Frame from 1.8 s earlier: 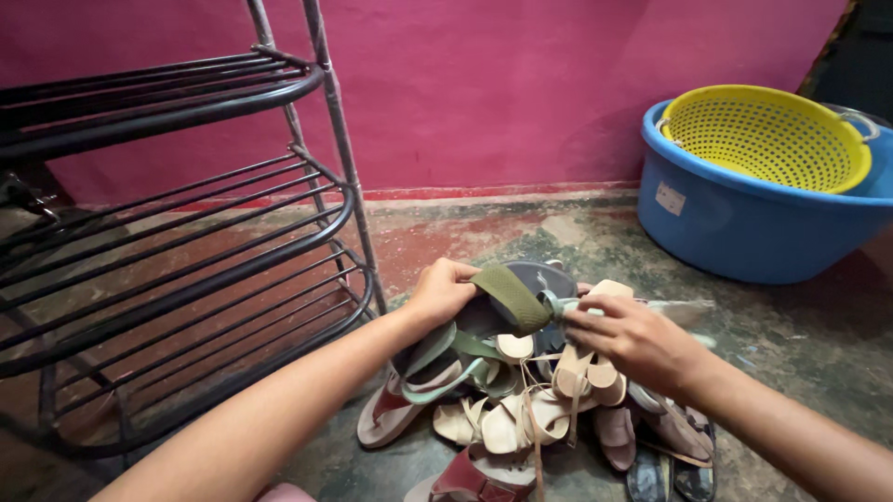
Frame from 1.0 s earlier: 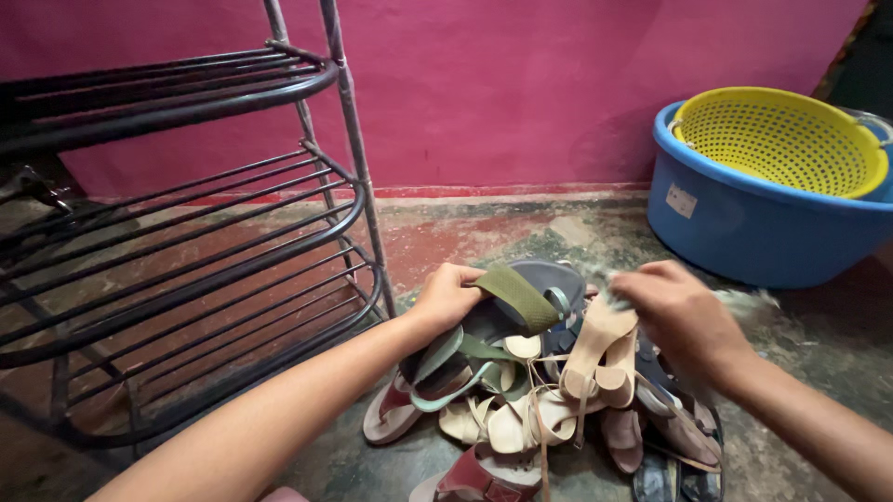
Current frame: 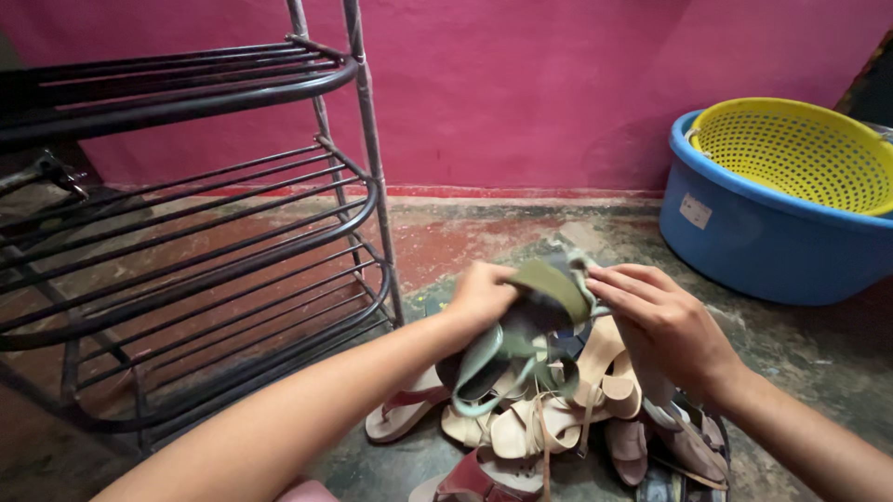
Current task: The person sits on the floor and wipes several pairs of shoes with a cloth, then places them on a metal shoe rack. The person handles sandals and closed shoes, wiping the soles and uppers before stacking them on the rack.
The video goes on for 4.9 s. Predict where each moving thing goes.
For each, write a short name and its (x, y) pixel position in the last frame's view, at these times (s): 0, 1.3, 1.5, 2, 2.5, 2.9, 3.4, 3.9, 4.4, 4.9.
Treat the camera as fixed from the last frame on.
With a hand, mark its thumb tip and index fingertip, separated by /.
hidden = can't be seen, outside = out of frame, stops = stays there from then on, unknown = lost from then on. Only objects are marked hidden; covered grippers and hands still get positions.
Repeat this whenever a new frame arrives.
dark sandal with green straps: (523, 323) (560, 314) (557, 322) (550, 319) (555, 302) (556, 325) (553, 335) (567, 324) (551, 307) (549, 303)
pale green cloth: (635, 349) (619, 339) (613, 341) (564, 281) (647, 320) (654, 321) (550, 285) (662, 331) (651, 324) (646, 314)
left hand: (513, 289)/(531, 277) (556, 307)/(539, 278) (535, 268)/(546, 288) (527, 271)/(534, 285) (530, 263)/(534, 280) (531, 273)/(539, 286) (517, 277)/(515, 290) (525, 278)/(536, 288) (508, 254)/(519, 263) (507, 252)/(514, 256)
right hand: (621, 314)/(591, 284) (606, 290)/(592, 259) (603, 297)/(577, 260) (587, 319)/(555, 287) (568, 335)/(546, 306) (648, 289)/(626, 256) (584, 313)/(559, 278) (577, 349)/(561, 330) (587, 350)/(546, 326) (579, 342)/(543, 317)

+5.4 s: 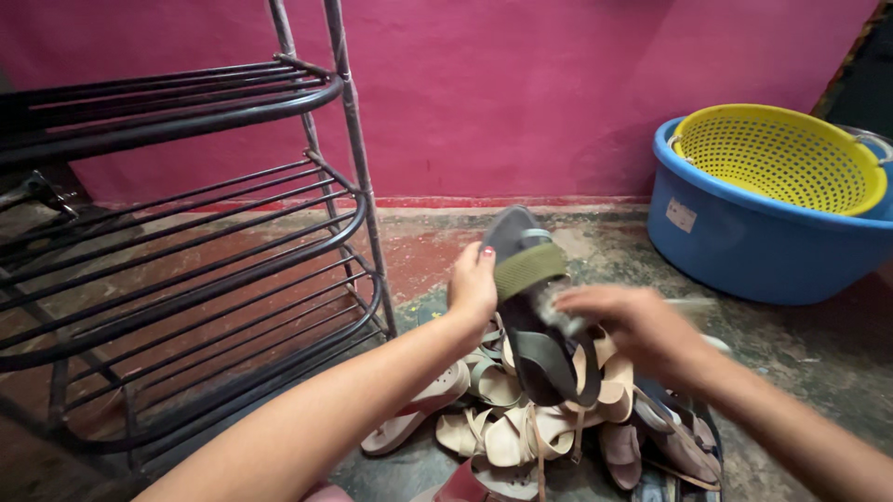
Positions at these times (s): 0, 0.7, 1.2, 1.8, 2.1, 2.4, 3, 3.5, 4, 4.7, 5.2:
dark sandal with green straps: (532, 307) (552, 320) (568, 315) (564, 304) (556, 302) (557, 285) (567, 309) (564, 315) (565, 296) stops
pale green cloth: (572, 315) (617, 379) (635, 348) (668, 307) (666, 333) (677, 311) (646, 398) (635, 313) (661, 321) (639, 394) (630, 309)
left hand: (487, 248)/(494, 249) (539, 257)/(519, 274) (570, 305)/(570, 300) (538, 294)/(544, 292) (532, 292)/(533, 293) (527, 268)/(528, 270) (553, 283)/(547, 270) (545, 278)/(535, 268) (557, 263)/(555, 272) (550, 267)/(553, 276) (546, 284)/(541, 285)
right hand: (608, 327)/(560, 302) (590, 322)/(581, 303) (646, 287)/(661, 259) (598, 333)/(565, 309) (661, 302)/(627, 266) (598, 334)/(561, 301) (599, 340)/(559, 320) (590, 341)/(544, 323) (575, 328)/(558, 318) (587, 313)/(565, 292) (588, 362)/(541, 356)

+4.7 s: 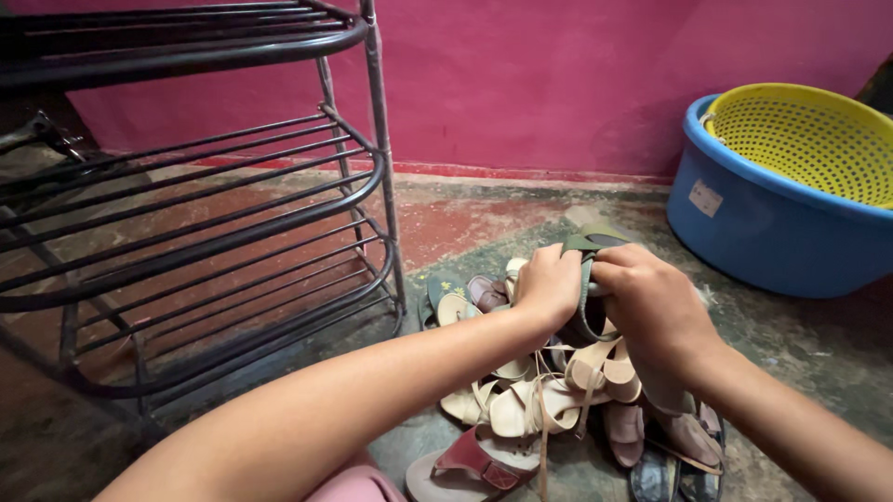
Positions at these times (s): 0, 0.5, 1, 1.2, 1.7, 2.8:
dark sandal with green straps: (590, 276) (589, 274) (552, 287) (546, 273) (607, 254) (572, 295)
pale green cloth: (661, 382) (658, 295) (692, 351) (687, 365) (687, 339) (718, 279)
left hand: (575, 247)/(576, 257) (568, 264)/(562, 266) (527, 264)/(534, 278) (523, 255)/(525, 259) (592, 261)/(582, 275) (569, 245)/(596, 265)
right hand: (612, 296)/(590, 273) (609, 346)/(560, 337) (660, 274)/(624, 251) (638, 305)/(604, 279) (679, 271)/(658, 234) (642, 276)/(617, 234)

